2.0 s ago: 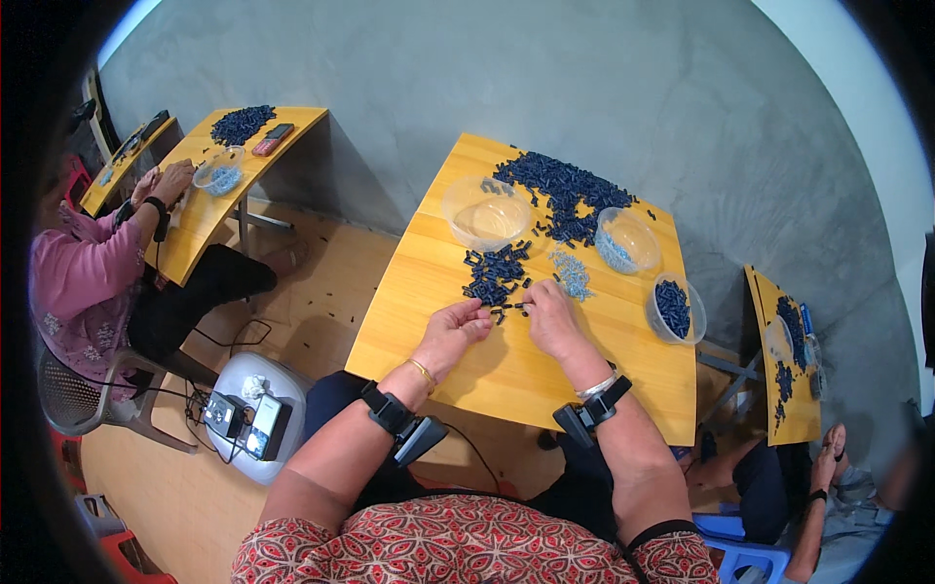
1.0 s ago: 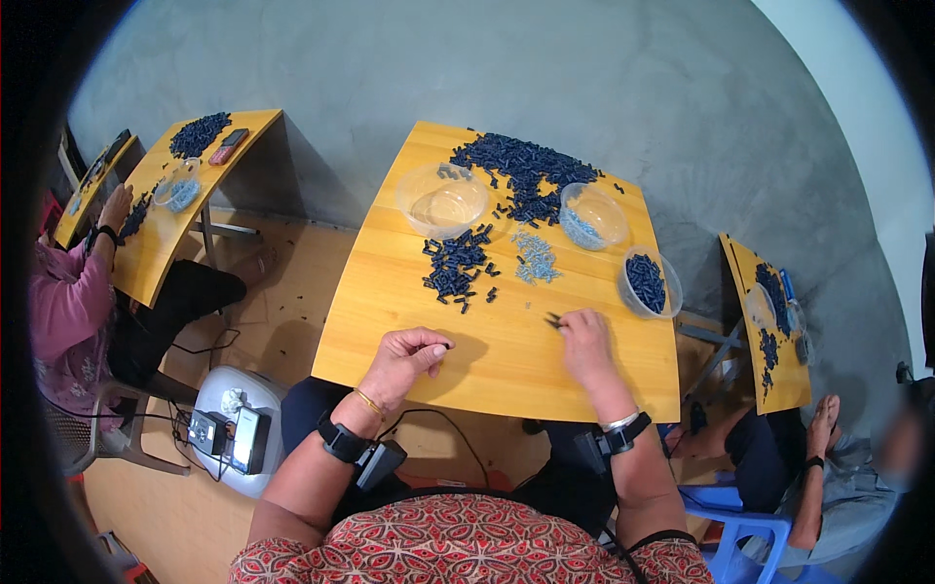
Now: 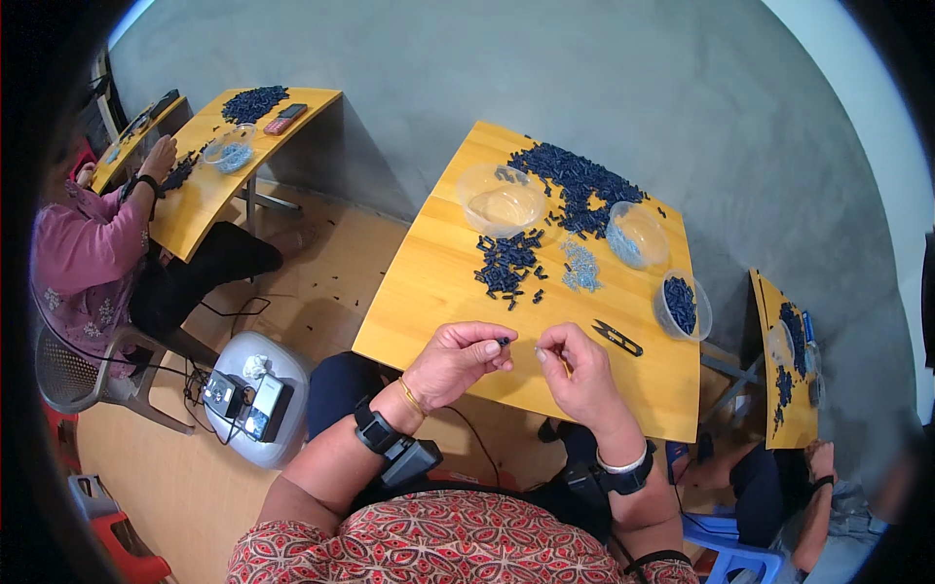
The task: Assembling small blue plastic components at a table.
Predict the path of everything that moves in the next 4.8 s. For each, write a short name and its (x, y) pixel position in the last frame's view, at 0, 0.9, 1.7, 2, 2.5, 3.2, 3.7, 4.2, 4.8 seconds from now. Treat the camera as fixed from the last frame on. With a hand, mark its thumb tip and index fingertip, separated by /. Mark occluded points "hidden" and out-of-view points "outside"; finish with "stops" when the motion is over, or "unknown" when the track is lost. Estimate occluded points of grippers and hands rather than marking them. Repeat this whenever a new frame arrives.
dark blue plastic tube piece: (504, 342) (520, 362) (521, 362) (524, 366) (526, 363) (524, 357) (524, 361) (521, 356) (499, 350)
left hand: (494, 347)/(509, 337) (508, 367)/(517, 359) (508, 367)/(521, 357) (513, 371)/(528, 360) (514, 363)/(529, 357) (512, 362)/(521, 354) (514, 367)/(522, 359) (510, 363)/(516, 356) (489, 355)/(495, 353)
right hand: (543, 354)/(546, 348) (535, 362)/(534, 360) (554, 356)/(548, 350) (549, 355)/(546, 347) (540, 359)/(534, 349) (541, 358)/(536, 351) (538, 363)/(535, 362) (544, 364)/(543, 351) (532, 338)/(526, 328)

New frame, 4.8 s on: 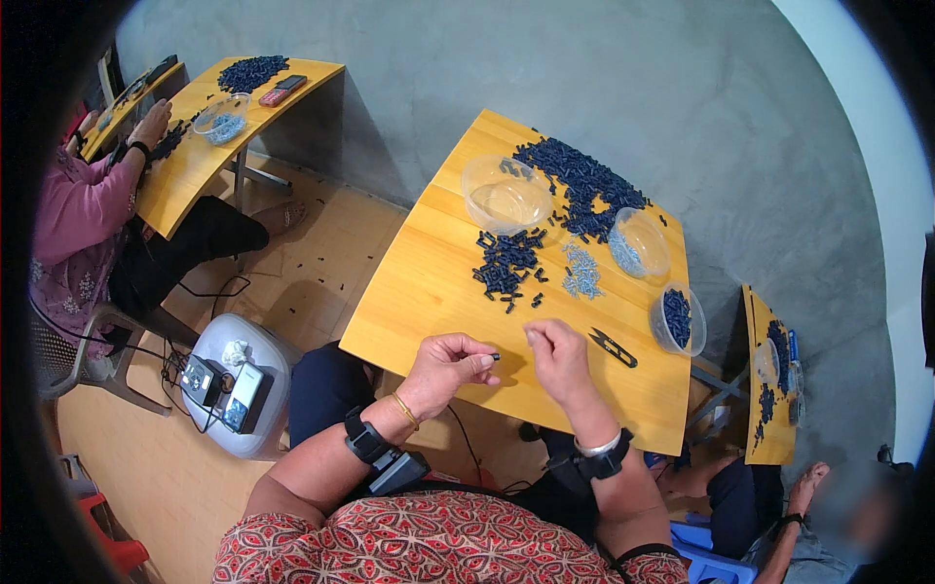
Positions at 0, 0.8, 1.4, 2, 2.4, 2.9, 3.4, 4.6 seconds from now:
dark blue plastic tube piece: (495, 356) (489, 353) (521, 385) (522, 381) (525, 389) (522, 396) (519, 390) (524, 369)
tiny light blue plastic insert: (530, 361) (519, 353) (532, 388) (533, 385) (534, 391) hidden hidden hidden
left hand: (484, 361)/(491, 358) (477, 355)/(486, 351) (506, 387)/(517, 380) (509, 387)/(517, 377) (504, 391)/(514, 387) (507, 395)/(515, 392) (508, 392)/(516, 389) (510, 376)/(523, 359)
right hand: (529, 345)/(524, 334) (521, 358)/(521, 352) (536, 394)/(542, 390) (543, 388)/(542, 386) (545, 386)/(546, 392) (536, 398)/(536, 401) (531, 392)/(528, 394) (529, 382)/(526, 378)

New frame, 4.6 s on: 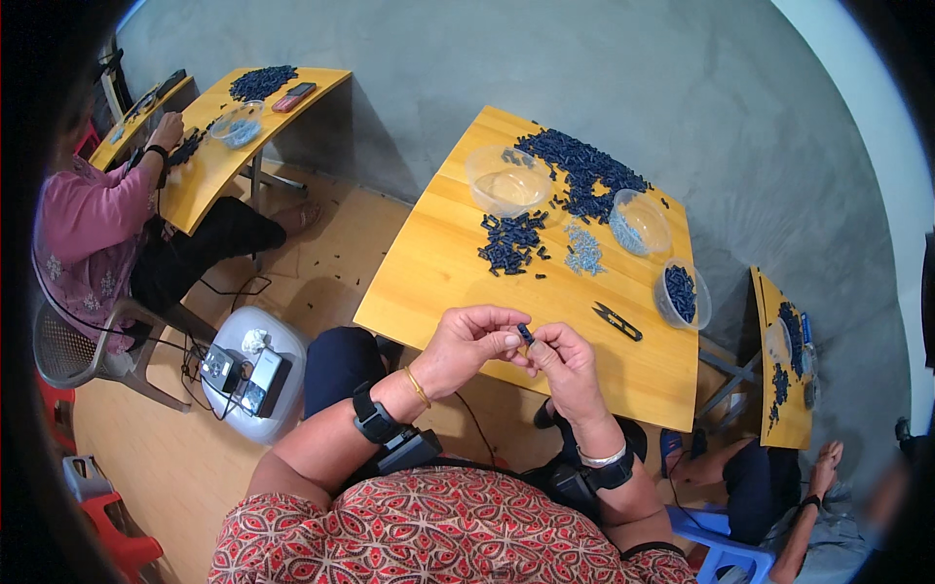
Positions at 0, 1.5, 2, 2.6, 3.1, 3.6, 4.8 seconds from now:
left hand: (512, 340)/(524, 325) (500, 340)/(504, 343) (500, 338)/(501, 340) (507, 322)/(511, 321) (509, 333)/(518, 328) (513, 337)/(515, 348) (481, 310)/(493, 309)
right hand: (532, 347)/(529, 344) (520, 312)/(516, 310) (519, 317)/(518, 310) (523, 338)/(530, 331) (536, 342)/(540, 338) (539, 338)/(539, 332) (586, 268)/(589, 266)

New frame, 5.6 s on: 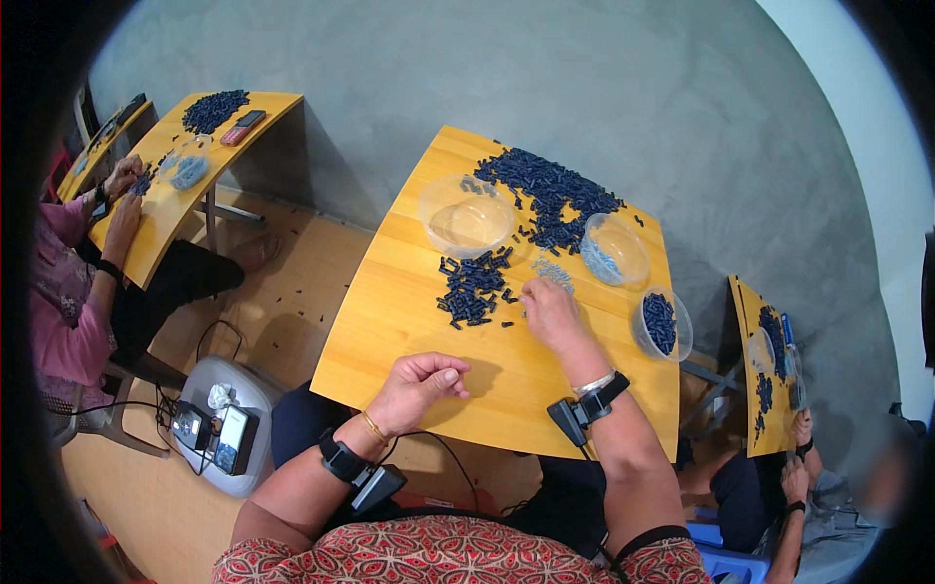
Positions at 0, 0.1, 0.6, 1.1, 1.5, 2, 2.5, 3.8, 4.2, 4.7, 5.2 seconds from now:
dark blue plastic tube piece: hidden hidden hidden hidden hidden hidden hidden (518, 326) (472, 404) (487, 431) (490, 424)
tiny light blue plastic insert: hidden hidden hidden hidden hidden hidden hidden hidden (519, 390) (502, 435) (516, 430)
left hand: (451, 375)/(464, 371) (450, 376)/(464, 370) (446, 365)/(455, 342) (447, 364)/(457, 342) (448, 366)/(460, 344) (455, 376)/(466, 357) (472, 353)/(473, 345) (509, 333)/(512, 329) (462, 413)/(473, 399) (484, 445)/(496, 430) (487, 438)/(498, 424)
right hand: (525, 301)/(529, 296) (533, 302)/(539, 296) (528, 344)/(530, 332) (494, 331)/(493, 320) (491, 332)/(493, 327) (524, 347)/(528, 345) (529, 364)/(535, 359) (532, 362)/(533, 357) (518, 396)/(519, 389) (504, 438)/(507, 435) (516, 431)/(520, 430)

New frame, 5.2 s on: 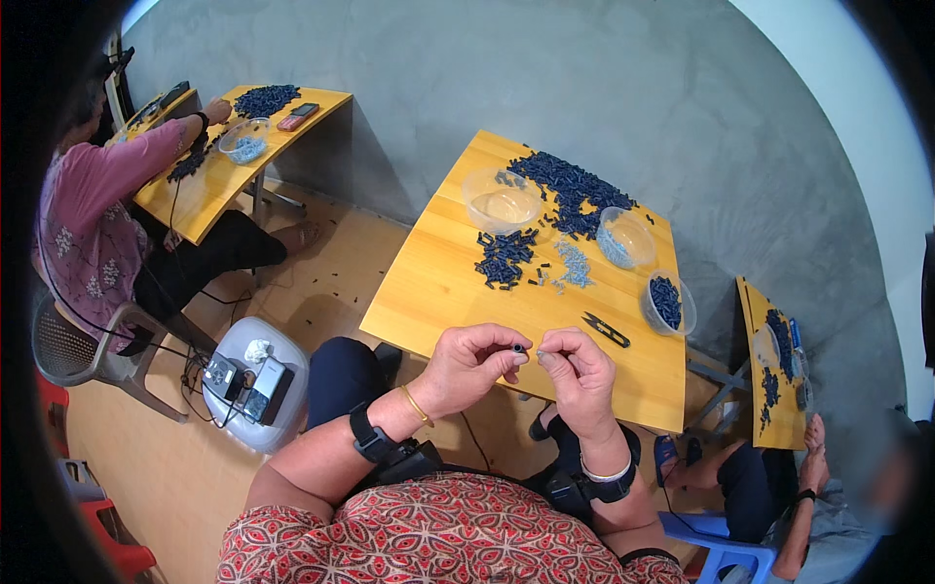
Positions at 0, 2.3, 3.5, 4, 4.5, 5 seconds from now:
dark blue plastic tube piece: (519, 349) (519, 338) (498, 327) (495, 320) stops
tiny light blue plastic insert: (541, 352) (526, 338) hidden hidden hidden hidden
left hand: (516, 361)/(525, 350) (507, 336)/(516, 347) (489, 330)/(499, 328) (487, 322)/(498, 321) stops
right hand: (541, 354)/(543, 352) (535, 354)/(534, 338) (568, 301)/(569, 298) (529, 290)/(531, 286) (544, 293)/(547, 292) (535, 303)/(534, 296)

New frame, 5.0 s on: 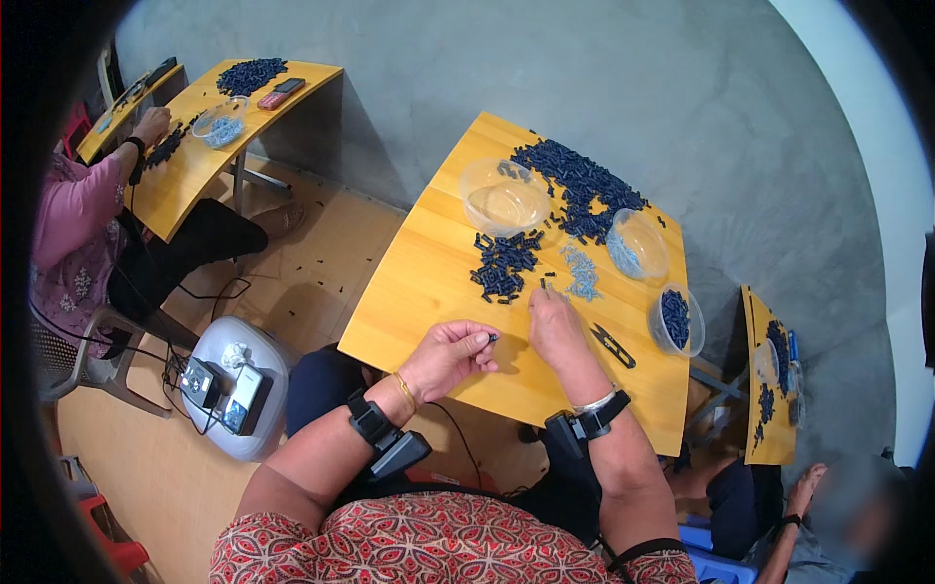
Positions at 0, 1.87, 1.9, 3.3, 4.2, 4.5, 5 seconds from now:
dark blue plastic tube piece: (492, 337) (501, 345) (501, 345) (502, 347) (510, 363) hidden hidden
left hand: (481, 338)/(495, 339) (487, 342)/(500, 343) (487, 342)/(500, 344) (490, 343)/(500, 341) (502, 369)/(499, 367) stops
right hand: (537, 315)/(536, 307) (513, 349)/(511, 347) (513, 349)/(510, 348) (512, 355)/(514, 352) (529, 344)/(525, 339) (514, 346)/(508, 343) (518, 335)/(511, 337)

